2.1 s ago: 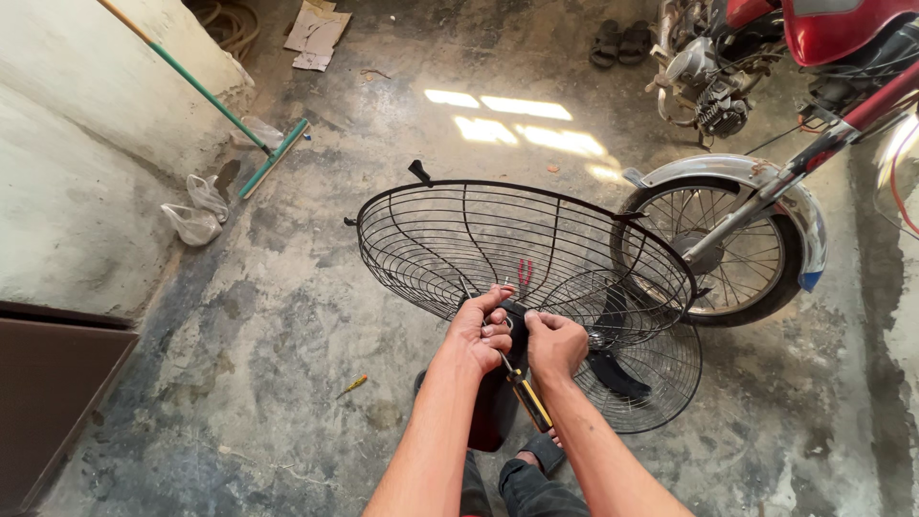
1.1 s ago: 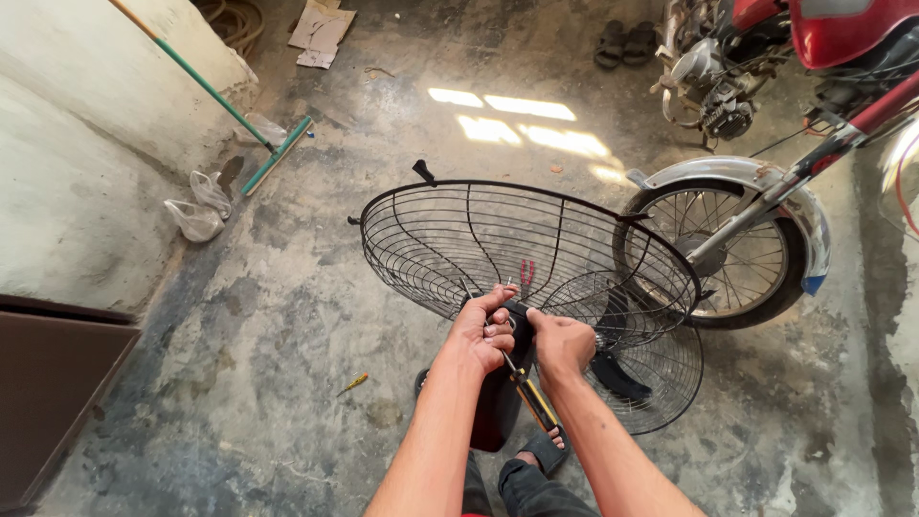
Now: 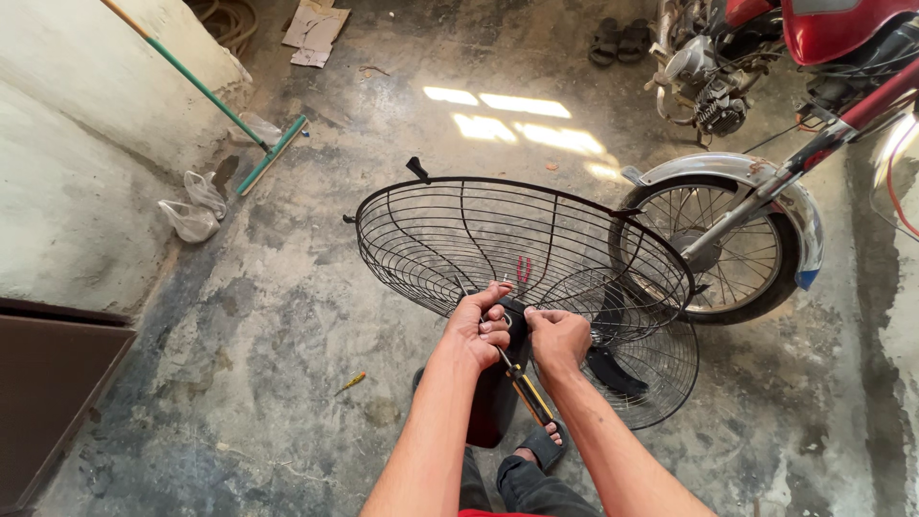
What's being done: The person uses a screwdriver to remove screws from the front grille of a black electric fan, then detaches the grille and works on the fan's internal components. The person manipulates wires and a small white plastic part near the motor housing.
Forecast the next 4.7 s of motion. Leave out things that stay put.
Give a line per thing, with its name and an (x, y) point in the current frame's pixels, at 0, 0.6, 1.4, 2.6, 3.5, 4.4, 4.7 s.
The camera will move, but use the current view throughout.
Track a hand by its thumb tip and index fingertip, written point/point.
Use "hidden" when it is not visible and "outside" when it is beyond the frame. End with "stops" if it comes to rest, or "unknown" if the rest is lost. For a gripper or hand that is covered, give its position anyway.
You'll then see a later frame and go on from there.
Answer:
black wire rear fan grille: (523, 260) (523, 260) (523, 260) (510, 272) (530, 262) (545, 180) (547, 216)
black and yellow screwdriver: (513, 372) (513, 372) (514, 371) (511, 374) (482, 355) (467, 286) (461, 261)
left hand: (497, 284)/(503, 288) (496, 284)/(502, 288) (498, 284)/(504, 288) (493, 286)/(502, 294) (458, 276)/(469, 282) (507, 216)/(506, 230) (518, 237)/(515, 239)
right hand: (527, 310)/(532, 320) (528, 312)/(534, 316) (532, 310)/(534, 321) (580, 276)/(608, 226) (586, 250)/(641, 217) (617, 218)/(670, 212) (632, 265)/(687, 268)

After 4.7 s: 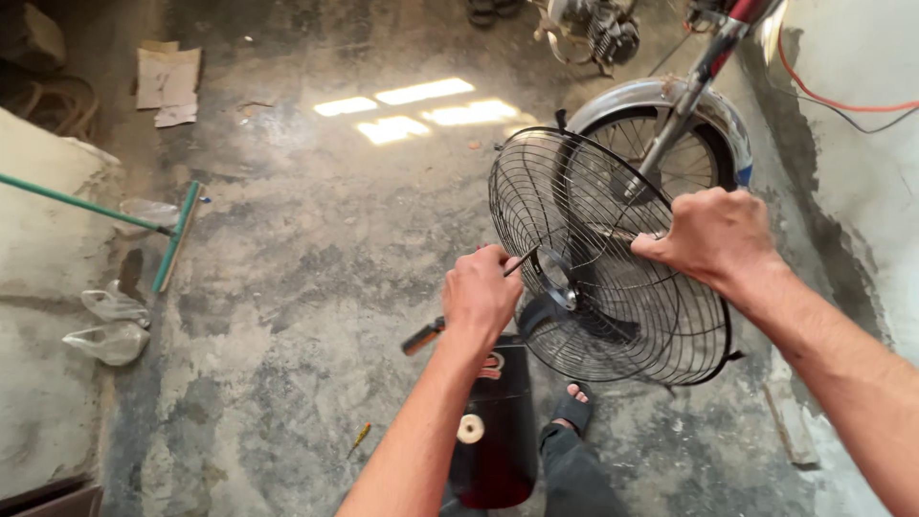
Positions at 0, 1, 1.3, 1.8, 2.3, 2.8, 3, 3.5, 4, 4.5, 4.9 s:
black wire rear fan grille: (606, 258) (609, 319) (606, 330) (612, 322) (605, 320) (531, 365) stops
black and yellow screwdriver: (462, 306) hidden hidden (568, 384) (564, 381) (573, 378) (578, 376) (563, 386) (539, 406) (526, 483) outside
left hand: (514, 258)/(508, 259) (584, 338)/(571, 343) (568, 351)/(562, 355) (573, 342)/(574, 347) (568, 342)/(572, 345) (574, 335)/(578, 337) (577, 331)/(580, 335) (551, 337)/(552, 341) (519, 362)/(519, 365) (506, 430)/(505, 432) (477, 507)/(479, 507)
right hand: (637, 242)/(689, 226) (630, 320)/(660, 314) (640, 317)/(665, 315) (688, 301)/(707, 299) (692, 296)/(701, 300) (669, 296)/(669, 282) (622, 310)/(616, 307) (564, 330)/(563, 336) (528, 355)/(523, 352) (516, 430)/(510, 424) (490, 484)/(488, 476)

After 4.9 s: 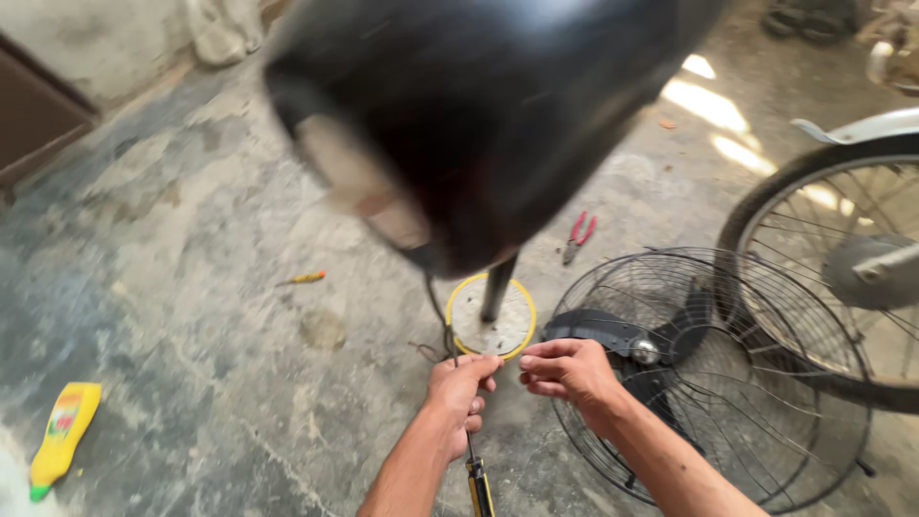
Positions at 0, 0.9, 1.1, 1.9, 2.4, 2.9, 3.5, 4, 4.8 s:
black and yellow screwdriver: (471, 452) (407, 444) (408, 443) (407, 446) (390, 448) (352, 433) (266, 310) (349, 95) outside
left hand: (497, 363)/(496, 368) (400, 363)/(406, 364) (398, 367)/(406, 367) (398, 378)/(404, 379) (380, 376)/(386, 377) (344, 359)/(350, 360) (278, 238)/(281, 254) (252, 73)/(279, 94) outside
right hand: (529, 361)/(527, 357) (470, 328)/(477, 320) (469, 321)/(472, 314) (444, 306)/(463, 303) (458, 322)/(462, 317) (480, 325)/(492, 321) (255, 302)/(257, 320) (348, 82)/(348, 100) outside

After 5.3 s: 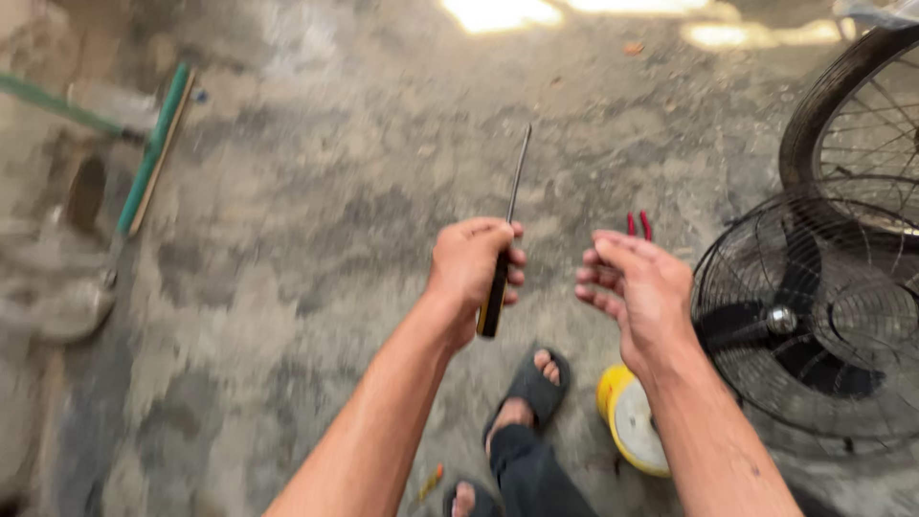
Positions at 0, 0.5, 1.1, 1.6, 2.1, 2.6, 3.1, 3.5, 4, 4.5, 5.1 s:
black and yellow screwdriver: (505, 244) (590, 241) (595, 289) (590, 295) (604, 303) (608, 306) (624, 310) (627, 323) (622, 338) (626, 340) (632, 346)
small brass nut: hidden hidden hidden (680, 325) (682, 317) (684, 307) (712, 329) (705, 375) (688, 449) (685, 428) (685, 428)
left hand: (509, 232)/(522, 235) (593, 231)/(603, 236) (598, 289)/(602, 291) (594, 296)/(597, 297) (611, 303)/(613, 305) (612, 307)/(615, 308) (628, 310)/(631, 312) (632, 325)/(634, 326) (626, 341)/(629, 342) (630, 342)/(634, 347) (636, 349)/(639, 354)
right hand: (607, 244)/(597, 238) (652, 287)/(653, 280) (662, 315)/(679, 315) (670, 333)/(685, 331) (668, 323)/(673, 319) (677, 324)/(678, 318) (704, 348)/(707, 343) (686, 402)/(690, 398) (670, 470)/(678, 474) (668, 482)/(678, 485) (655, 496)/(663, 503)

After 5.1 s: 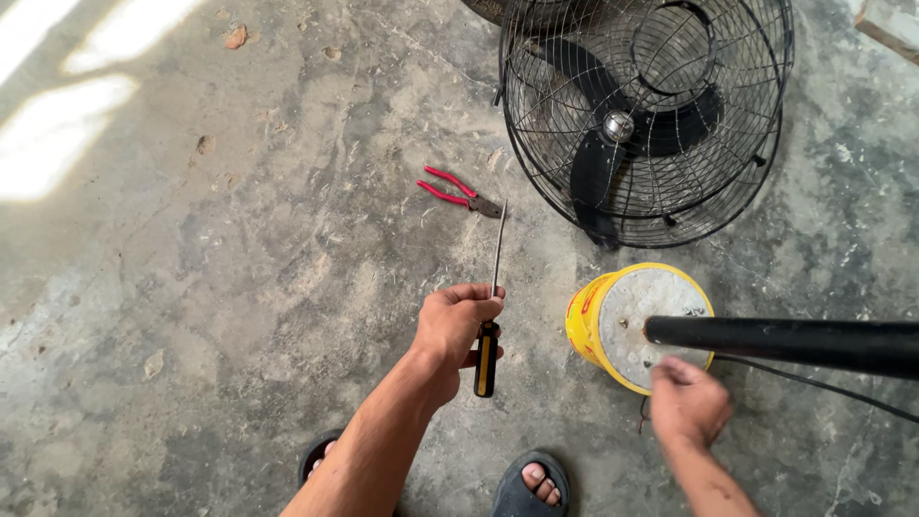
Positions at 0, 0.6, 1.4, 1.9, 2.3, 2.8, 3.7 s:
black and yellow screwdriver: (491, 306) (492, 295) (452, 229) (543, 284) (554, 307) (552, 327) hidden
left hand: (498, 305)/(507, 304) (500, 293)/(505, 289) (478, 232)/(474, 225) (565, 279)/(560, 295) (569, 305)/(569, 323) (565, 328)/(568, 346) unknown
right hand: (658, 366)/(668, 360) (656, 370)/(664, 361) (502, 242)/(505, 233) (588, 341)/(582, 326) (641, 367)/(649, 360) (637, 368)/(649, 358) unknown

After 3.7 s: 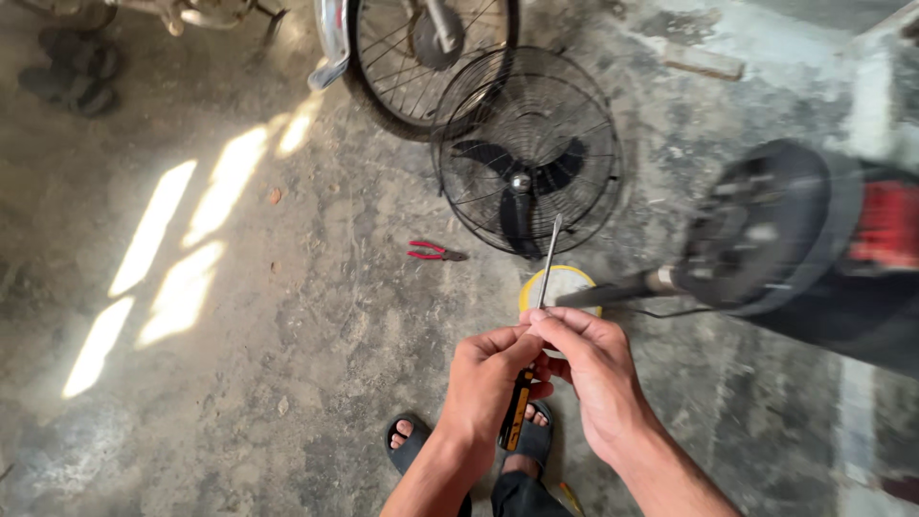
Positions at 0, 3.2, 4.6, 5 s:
black and yellow screwdriver: (534, 335) outside outside outside
right hand: (543, 320)/(525, 324) outside outside outside

